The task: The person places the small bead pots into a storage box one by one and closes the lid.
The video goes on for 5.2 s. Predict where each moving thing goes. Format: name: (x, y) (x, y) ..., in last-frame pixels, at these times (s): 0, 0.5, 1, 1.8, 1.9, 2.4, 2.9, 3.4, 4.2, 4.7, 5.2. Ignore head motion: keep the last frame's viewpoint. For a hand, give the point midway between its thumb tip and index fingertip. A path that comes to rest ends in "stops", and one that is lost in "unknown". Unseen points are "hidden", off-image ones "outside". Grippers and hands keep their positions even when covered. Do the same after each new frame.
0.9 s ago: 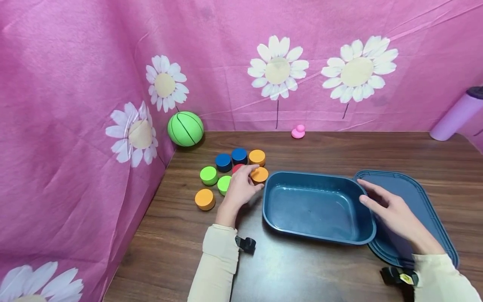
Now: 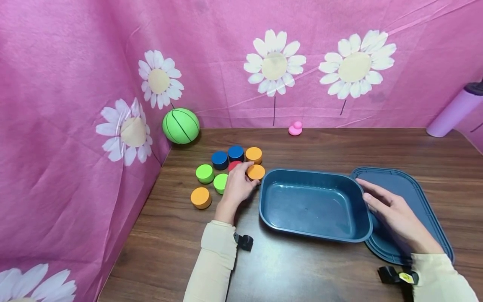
orange bead pot: (256, 173) (256, 173) (254, 169) (273, 175) (274, 175) (274, 178) (275, 179) (274, 180) (277, 185) stops
left hand: (261, 173) (261, 174) (257, 167) (276, 175) (278, 176) (278, 179) (279, 180) (278, 182) (281, 188) stops

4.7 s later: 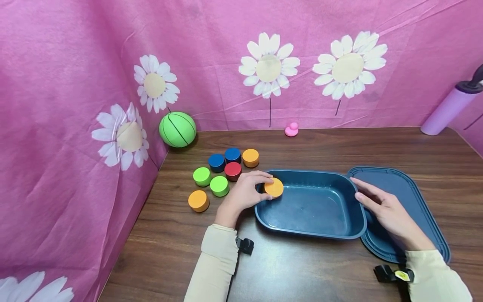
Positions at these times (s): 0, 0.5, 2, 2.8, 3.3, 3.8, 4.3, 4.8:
left hand: (279, 190) (279, 190) (278, 193) (235, 170) (193, 179) (197, 197) (201, 200) (201, 199)

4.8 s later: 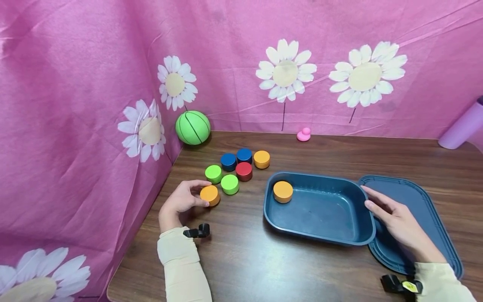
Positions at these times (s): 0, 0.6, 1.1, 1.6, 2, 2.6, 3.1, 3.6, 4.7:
orange bead pot: (210, 196) (242, 186) (278, 196) (280, 203) (281, 203) (281, 207) stops
left hand: (213, 196) (246, 186) (284, 196) (286, 205) (288, 205) (288, 210) (288, 211) (286, 211) (237, 180)

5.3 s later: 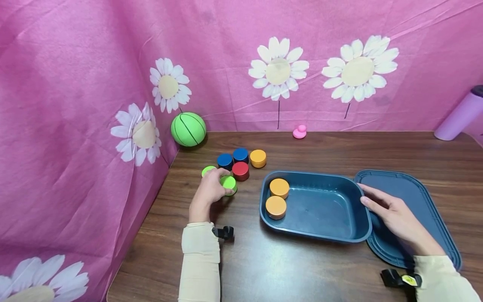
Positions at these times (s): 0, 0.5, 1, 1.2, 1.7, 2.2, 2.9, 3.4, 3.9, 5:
green bead pot: (229, 185) (235, 181) (245, 175) (251, 174) (279, 173) (289, 179) (292, 181) (296, 183) (300, 187) (298, 192)
left hand: (236, 184) (243, 180) (252, 176) (259, 174) (287, 174) (299, 180) (302, 183) (306, 186) (310, 189) (308, 195)

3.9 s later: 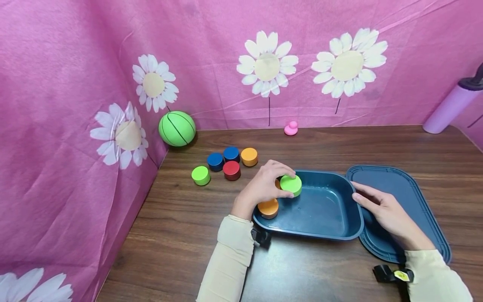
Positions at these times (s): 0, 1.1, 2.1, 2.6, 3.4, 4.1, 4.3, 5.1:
green bead pot: (201, 175) (201, 175) (201, 175) (201, 175) (200, 172) (196, 164) (198, 160) (248, 160)
left hand: (301, 188) (300, 193) (300, 189) (253, 162) (203, 169) (200, 162) (203, 158) (254, 158)

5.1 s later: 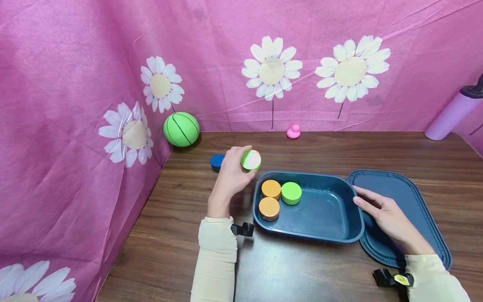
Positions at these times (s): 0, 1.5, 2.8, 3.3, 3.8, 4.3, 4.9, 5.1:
green bead pot: (251, 160) (283, 184) (291, 207) (293, 212) stops
left hand: (257, 159) (292, 187) (301, 210) (301, 216) (300, 216) stops

